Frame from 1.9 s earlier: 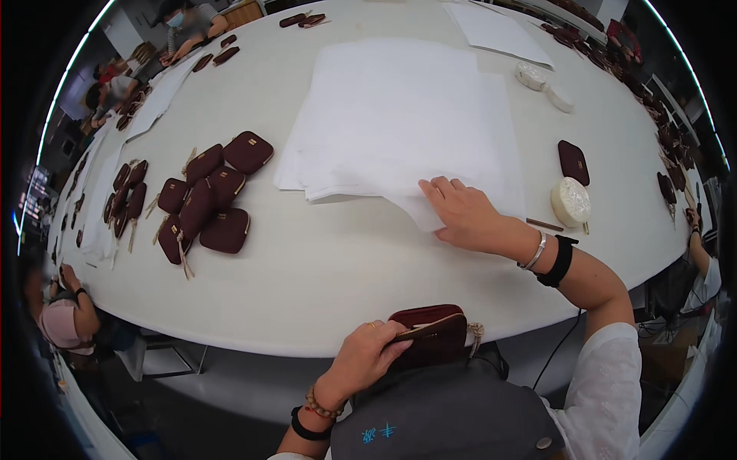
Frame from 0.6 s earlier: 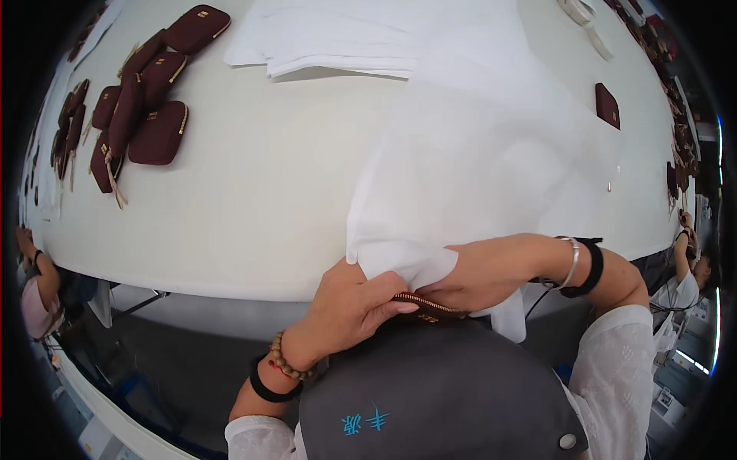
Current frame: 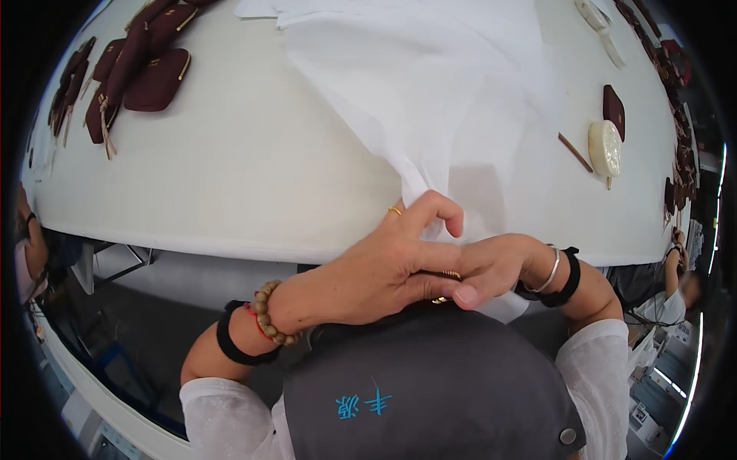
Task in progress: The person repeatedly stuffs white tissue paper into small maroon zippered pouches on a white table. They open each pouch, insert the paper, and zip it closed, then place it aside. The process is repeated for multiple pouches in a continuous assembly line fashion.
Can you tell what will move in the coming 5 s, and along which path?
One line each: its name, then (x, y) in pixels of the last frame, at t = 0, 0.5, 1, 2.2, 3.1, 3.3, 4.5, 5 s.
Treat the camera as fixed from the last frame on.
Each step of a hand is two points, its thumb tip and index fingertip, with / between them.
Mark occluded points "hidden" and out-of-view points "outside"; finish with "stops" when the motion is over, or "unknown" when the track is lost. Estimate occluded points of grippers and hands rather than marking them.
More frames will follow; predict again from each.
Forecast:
maroon zippered pouch: (443, 287) (403, 257) (424, 265) (437, 227) (383, 167) (391, 141) (455, 168) (439, 170)
white tissue paper sheet: (443, 127) (491, 119) (513, 127) (552, 135) (524, 159) (544, 168) (565, 194) (569, 192)
left hand: (446, 287)/(445, 279) (403, 259)/(394, 214) (448, 261)/(443, 236) (457, 231)/(427, 148) (390, 211)/(389, 154) (382, 177)/(386, 138) (447, 190)/(419, 140) (437, 184)/(412, 104)
right hand: (449, 296)/(425, 303) (510, 258)/(409, 228) (511, 256)/(407, 262) (541, 174)/(406, 202) (435, 215)/(424, 194) (490, 192)/(432, 177) (520, 171)/(452, 148) (472, 147)/(418, 139)

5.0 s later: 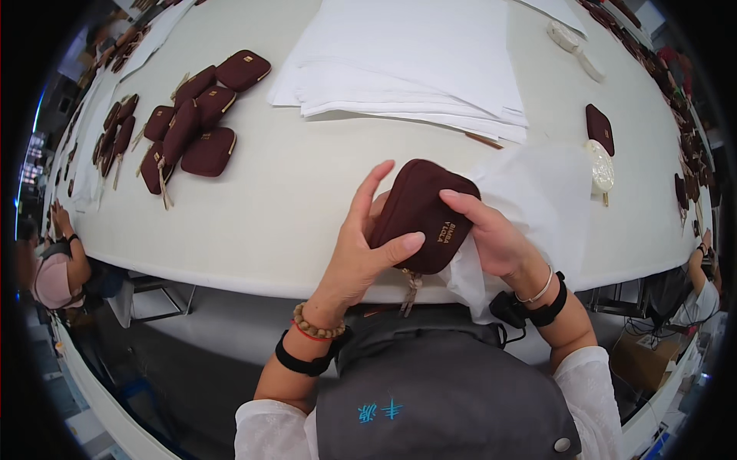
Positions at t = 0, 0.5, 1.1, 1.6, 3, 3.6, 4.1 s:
maroon zippered pouch: (424, 216) (437, 237) (404, 308) (409, 311) (448, 318) (445, 293) (438, 321)
white tissue paper sheet: (536, 213) (531, 224) (462, 179) (419, 202) (435, 222) (471, 195) (455, 232)
left hand: (420, 226)/(399, 169) (423, 221)/(398, 182) (394, 259)/(393, 252) (373, 318)/(376, 298) (421, 334)/(420, 342) (397, 306)/(397, 275) (410, 341)/(414, 298)
right hand: (444, 194)/(410, 195) (425, 260)/(419, 237) (445, 300)/(448, 296) (468, 297)/(465, 287) (456, 310)/(465, 310) (458, 283)/(457, 291) (460, 320)/(451, 318)

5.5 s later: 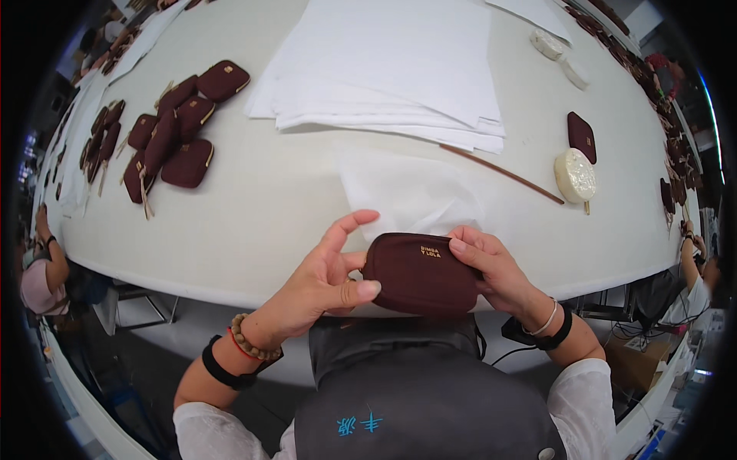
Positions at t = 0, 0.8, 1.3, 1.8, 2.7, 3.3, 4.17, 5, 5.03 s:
maroon zippered pouch: (423, 274) (306, 215) (375, 227) (434, 247) (395, 261) (415, 239) (421, 235) (397, 210) (404, 226)
white tissue paper sheet: (420, 201) (406, 192) (477, 217) (533, 249) (462, 193) (501, 164) (510, 196) (426, 122) (420, 133)
thin wooden stick: (504, 172) (489, 168) (446, 258) (453, 257) (466, 256) (484, 255) hidden (512, 183) (512, 183)
left hand: (377, 278)/(366, 215) (288, 209)/(294, 191) (362, 223)/(324, 174) (421, 265)/(404, 213) (383, 220)/(395, 211) (421, 255)/(388, 188) (417, 259)/(388, 196) (368, 244)/(387, 226) (395, 258)/(409, 242)
right hand: (459, 240)/(448, 252) (535, 195)/(536, 186) (467, 266)/(475, 266) (471, 275)/(472, 265) (464, 257)/(478, 267) (473, 257)/(487, 274) (472, 270)/(479, 272) (453, 230)/(450, 189) (440, 232)/(432, 196)

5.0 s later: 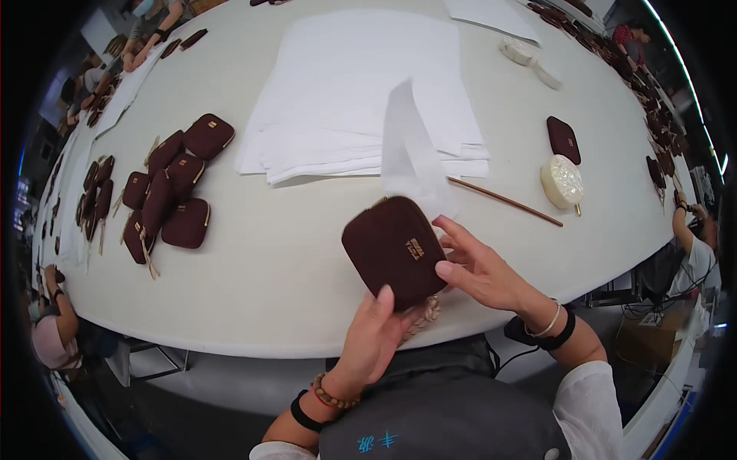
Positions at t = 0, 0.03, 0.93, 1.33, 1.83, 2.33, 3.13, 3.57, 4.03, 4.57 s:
maroon zippered pouch: (395, 252) (404, 265) (431, 319) (431, 319) (410, 341) (430, 340) (423, 351) (423, 355) (412, 344) (413, 337)
white tissue paper sheet: (412, 161) (408, 172) (425, 252) (420, 259) (402, 278) (399, 285) (406, 296) (401, 314) (389, 324) (402, 317)
left hand: (372, 290)/(387, 267) (400, 300)/(410, 279) (339, 317)/(353, 302) (363, 311)/(370, 302) (382, 337)/(378, 317) (411, 368)/(399, 285) (392, 359)/(392, 348) (397, 351)/(390, 340) (379, 352)/(381, 340) (383, 343)/(376, 332)
right hand: (451, 264)/(443, 223) (439, 269)/(427, 232) (498, 273)/(498, 249) (471, 307)/(470, 300) (444, 324)/(433, 317) (440, 303)/(432, 317) (441, 335)/(440, 326) (457, 355)/(457, 345) (456, 352)/(449, 343) (446, 336)/(440, 325)

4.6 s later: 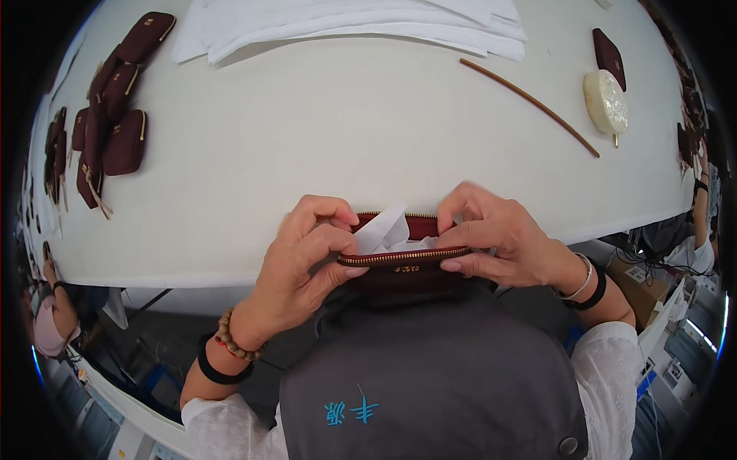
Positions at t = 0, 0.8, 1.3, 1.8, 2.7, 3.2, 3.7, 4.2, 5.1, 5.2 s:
maroon zippered pouch: (403, 262) (410, 239) (408, 219) (405, 289) (456, 235) (442, 244) (383, 161) (334, 221) (335, 173) (377, 180)
white tissue paper sheet: (389, 233) (358, 202) (340, 184) (361, 196) (404, 223) (387, 206) (368, 186) (346, 165) (371, 89) (432, 96)
thin wooden stick: (534, 102) (534, 102) (534, 102) (534, 102) (534, 102) (534, 102) (534, 102) (496, 147) (459, 193) (471, 203)
left hand: (363, 271)/(353, 256) (352, 242)/(331, 163) (331, 177)/(331, 148) (364, 234)/(368, 271) (408, 295)/(390, 157) (388, 263)/(386, 166) (385, 183)/(354, 123) (349, 225)/(299, 171) (348, 211)/(315, 141) (384, 224)/(344, 147)
right hand: (447, 267)/(440, 250) (456, 181)/(441, 196) (445, 183)/(433, 202) (450, 231)/(459, 262) (469, 147)/(456, 186) (475, 154)/(465, 197) (480, 156)/(469, 153) (542, 172)/(543, 164) (500, 210)/(503, 216) (496, 212)/(500, 217)

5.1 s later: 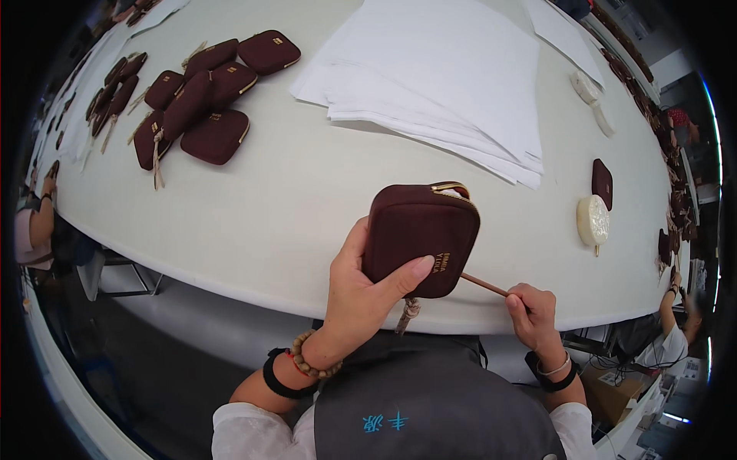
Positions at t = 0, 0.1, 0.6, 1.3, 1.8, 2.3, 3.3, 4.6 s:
maroon zippered pouch: (421, 239) (446, 252) (467, 269) (501, 282) (402, 185) (454, 291) (444, 299) (439, 301)
white tissue paper sheet: (451, 192) (486, 207) hidden hidden hidden hidden hidden hidden
thin wooden stick: (474, 281) (483, 289) (497, 303) (521, 242) (534, 198) (534, 198) (534, 198) hidden
white tissue paper sheet: (435, 71) (435, 71) (435, 71) (435, 71) (435, 71) (435, 71) (435, 58) (424, 88)
left hand: (433, 263)/(411, 214) (452, 276)/(429, 224) (477, 302)/(457, 225) (490, 310)/(489, 243) (357, 201)/(392, 185) (408, 280)/(416, 248) (406, 290)/(418, 261) (390, 129)/(415, 117)
right hand: (504, 294)/(505, 300) (501, 295)/(503, 301) (496, 303)/(500, 309) (496, 303)/(492, 293) (500, 254)/(504, 217) (456, 246)/(452, 236) (478, 122)/(487, 125) (499, 175)/(498, 167)

